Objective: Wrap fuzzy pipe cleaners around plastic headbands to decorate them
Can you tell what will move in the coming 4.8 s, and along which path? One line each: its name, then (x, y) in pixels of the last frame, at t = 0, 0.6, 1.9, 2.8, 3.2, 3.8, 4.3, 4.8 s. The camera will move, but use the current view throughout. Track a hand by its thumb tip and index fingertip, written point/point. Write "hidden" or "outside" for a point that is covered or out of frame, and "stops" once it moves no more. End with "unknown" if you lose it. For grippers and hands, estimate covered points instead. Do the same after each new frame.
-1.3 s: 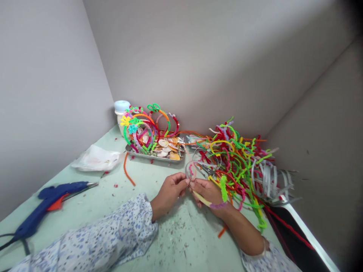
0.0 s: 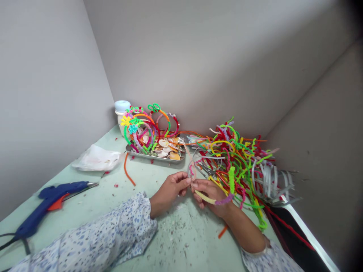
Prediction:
headband partly wrapped in green, purple and cream: (200, 195) (202, 195) (195, 199) (201, 187) (197, 194) (195, 196) (191, 191) (198, 194)
pale pink pipe cleaner: (191, 168) (193, 160) (178, 167) (177, 175) (171, 169) (170, 168) (172, 169) (173, 169)
left hand: (192, 180)/(191, 184) (195, 182)/(193, 185) (190, 175)/(187, 179) (192, 181)/(189, 176) (194, 181)/(191, 178) (190, 178)/(187, 181) (190, 178)/(187, 182) (192, 178)/(188, 184)
right hand: (194, 184)/(194, 192) (195, 187)/(194, 194) (192, 183)/(190, 189) (198, 175)/(196, 181) (194, 180)/(193, 186) (192, 182)/(192, 190) stops

